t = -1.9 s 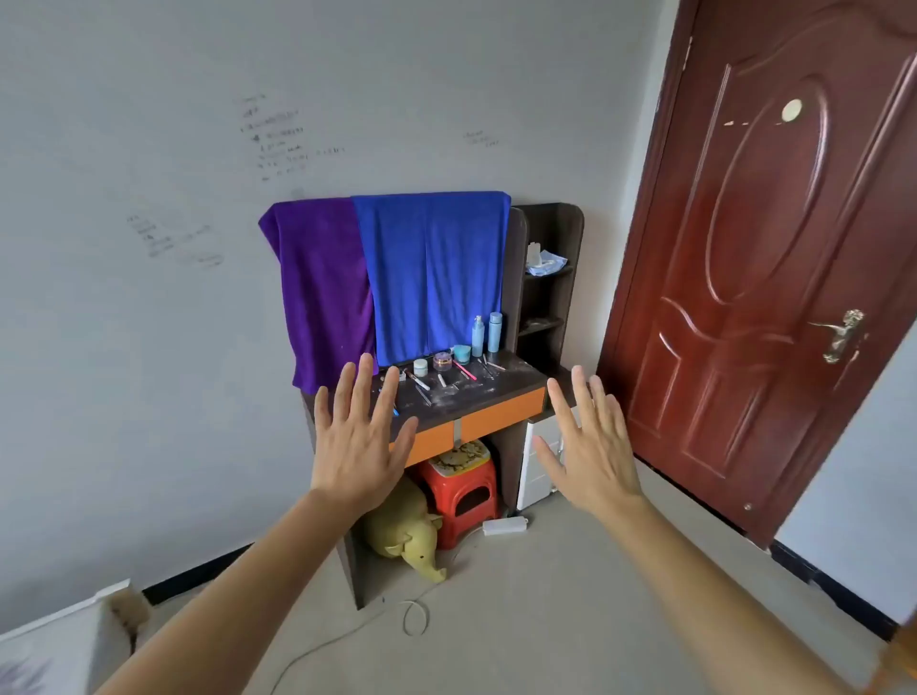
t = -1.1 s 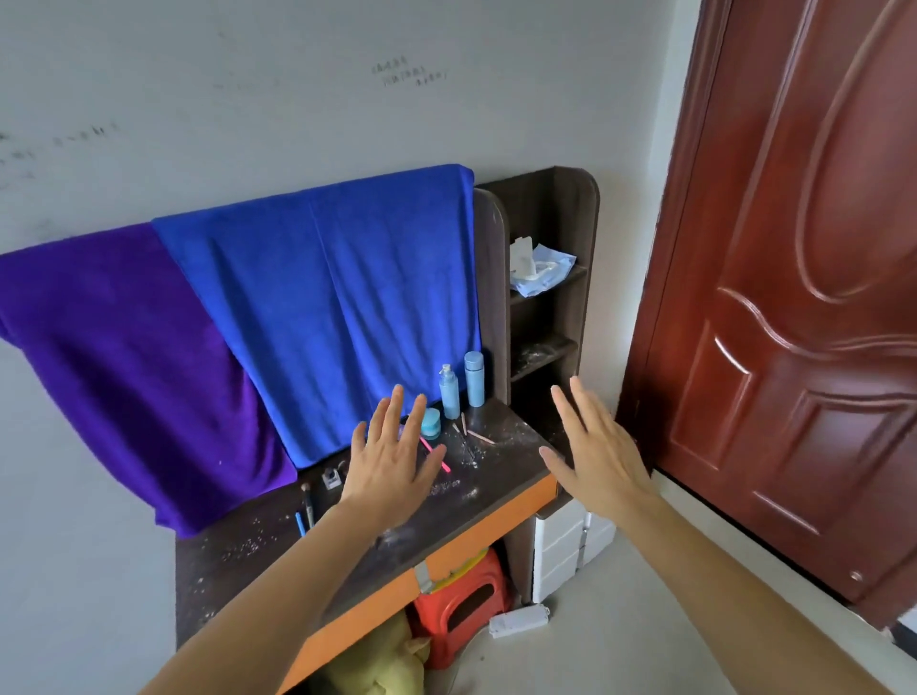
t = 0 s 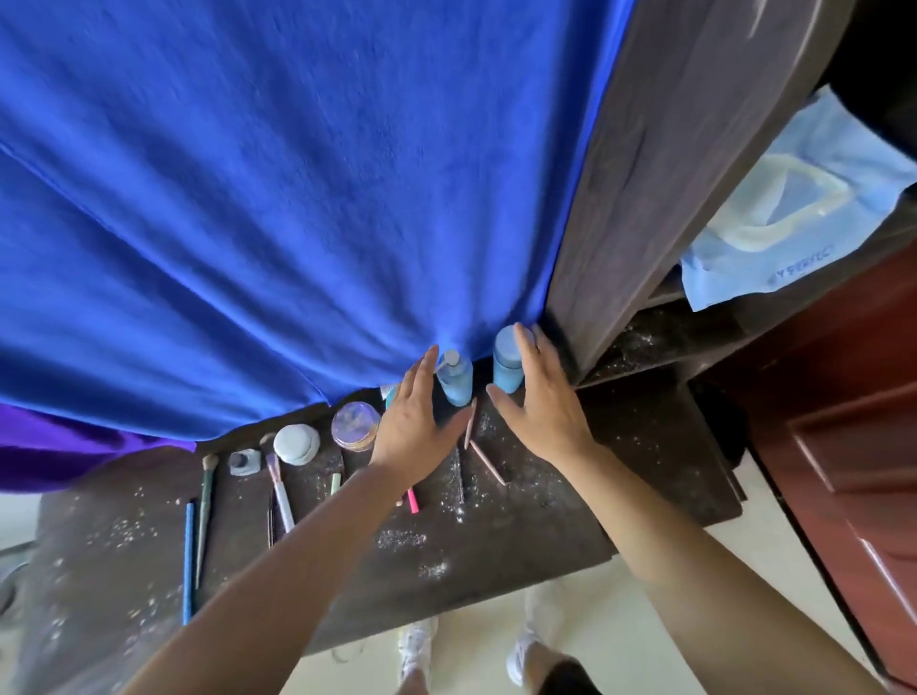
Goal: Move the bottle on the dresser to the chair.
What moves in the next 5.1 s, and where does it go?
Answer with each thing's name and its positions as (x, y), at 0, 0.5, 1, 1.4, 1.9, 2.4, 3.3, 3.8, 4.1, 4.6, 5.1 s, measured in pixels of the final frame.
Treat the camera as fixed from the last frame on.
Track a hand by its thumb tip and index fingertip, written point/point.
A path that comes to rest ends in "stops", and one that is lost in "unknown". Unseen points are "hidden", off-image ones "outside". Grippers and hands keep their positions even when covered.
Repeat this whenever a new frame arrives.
blue pump bottle: (456, 378) (451, 368) (448, 375) (424, 411) (745, 625) hidden hidden hidden outside outside outside
blue bottle with round cap: (509, 358) (511, 365) (503, 375) (534, 397) outside hidden hidden hidden outside outside outside
left hand: (470, 407)/(430, 347) (479, 379)/(440, 352) (478, 381)/(443, 378) (455, 415)/(423, 380) (762, 676)/(772, 576) unknown
right hand: (491, 387)/(521, 323) (500, 388)/(521, 353) (481, 396)/(513, 358) (505, 410)/(546, 372) outside unknown

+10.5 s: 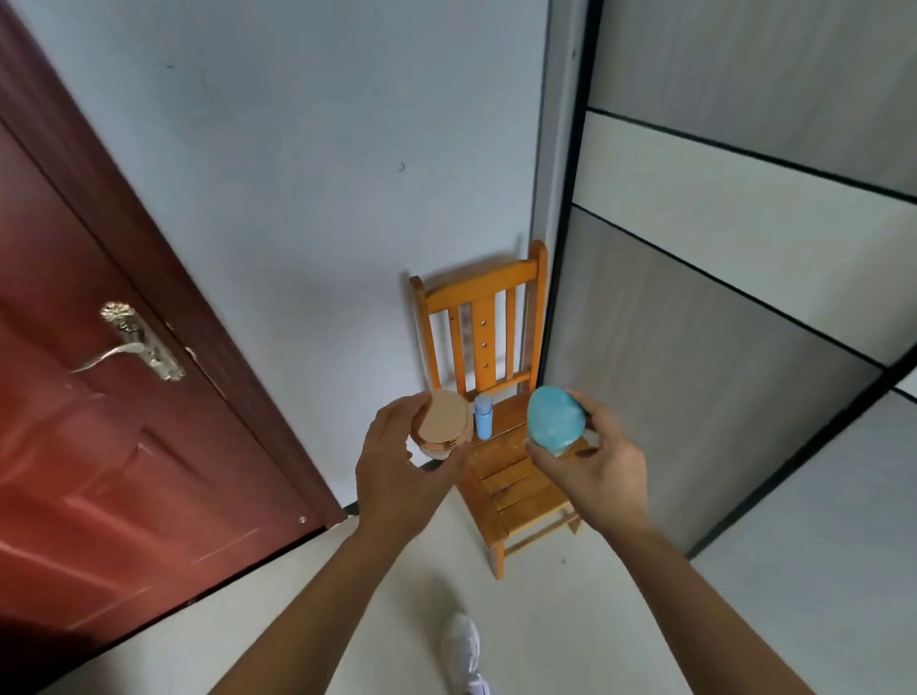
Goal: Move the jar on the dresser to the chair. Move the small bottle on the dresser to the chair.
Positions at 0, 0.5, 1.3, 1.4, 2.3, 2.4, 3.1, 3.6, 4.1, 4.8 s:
jar with rose-gold lid: (441, 421) (496, 303) (523, 407) (521, 412) (510, 414) stops
teal jar: (555, 418) (577, 304) (554, 394) (550, 398) (535, 403) stops
left hand: (472, 448)/(429, 396) (516, 314)/(487, 286) (536, 413)/(514, 399) (534, 419)/(514, 405) (523, 368)/(507, 358) (514, 343)/(495, 329) unknown
right hand: (525, 446)/(567, 393) (555, 316)/(586, 291) (547, 404)/(553, 385) (544, 408)/(548, 389) (547, 358)/(550, 339) (534, 339)/(535, 315) outside unknown

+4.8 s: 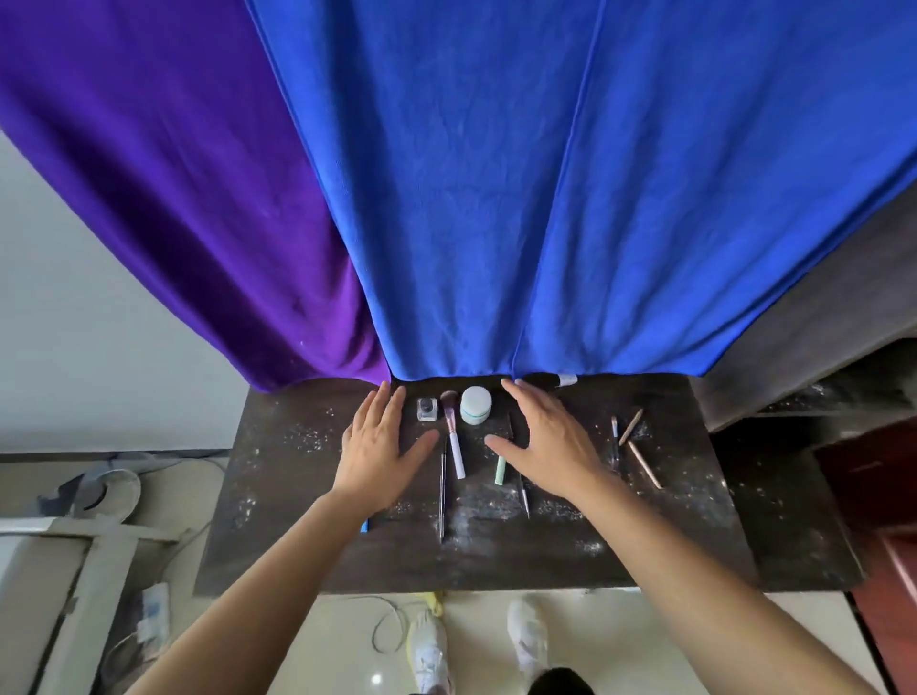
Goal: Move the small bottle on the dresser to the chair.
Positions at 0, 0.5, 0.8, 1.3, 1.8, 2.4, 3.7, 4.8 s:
small square glass bottle: (427, 408) (428, 409) (428, 419) (524, 389) outside hidden outside outside
small white-lidded jar: (476, 404) (474, 405) (498, 409) (645, 445) outside hidden outside outside
left hand: (433, 433)/(399, 386) (442, 413)/(421, 393) (441, 426)/(428, 409) (539, 407)/(533, 373) outside unknown
right hand: (489, 436)/(507, 376) (460, 423)/(475, 381) (482, 424)/(495, 391) (611, 461)/(657, 406) outside unknown

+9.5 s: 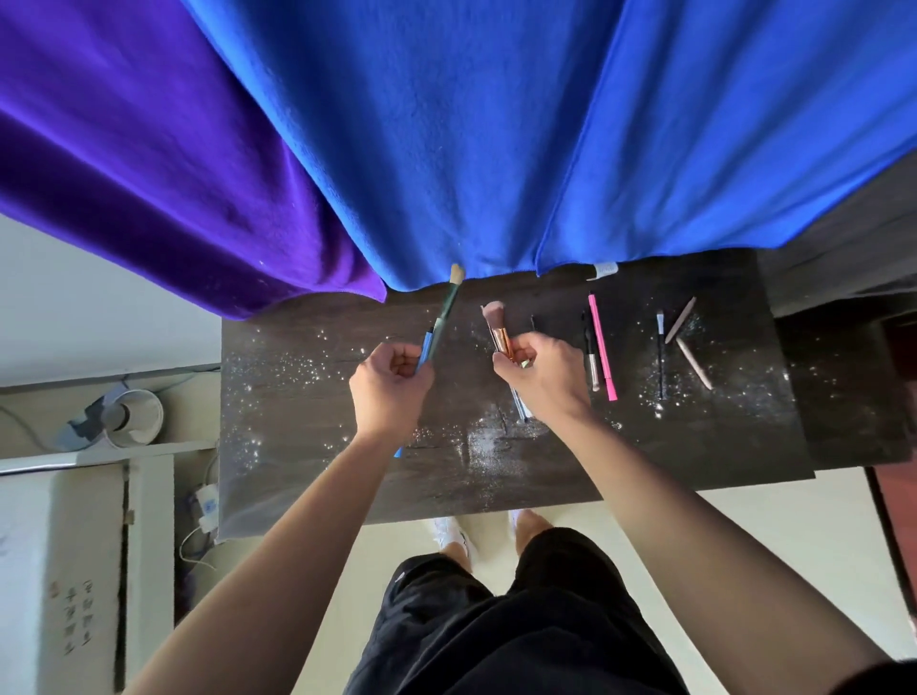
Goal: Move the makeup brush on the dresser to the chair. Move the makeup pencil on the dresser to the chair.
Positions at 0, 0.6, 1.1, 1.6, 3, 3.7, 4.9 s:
green makeup brush and blue pencil: (428, 348) (680, 488) outside hidden outside outside hidden
white-handled makeup brush and black pencil: (506, 358) (795, 593) outside outside outside outside hidden
left hand: (426, 367)/(423, 361) (642, 477)/(646, 472) outside outside outside outside unknown
right hand: (495, 356)/(503, 359) (772, 569)/(778, 588) outside outside outside outside unknown

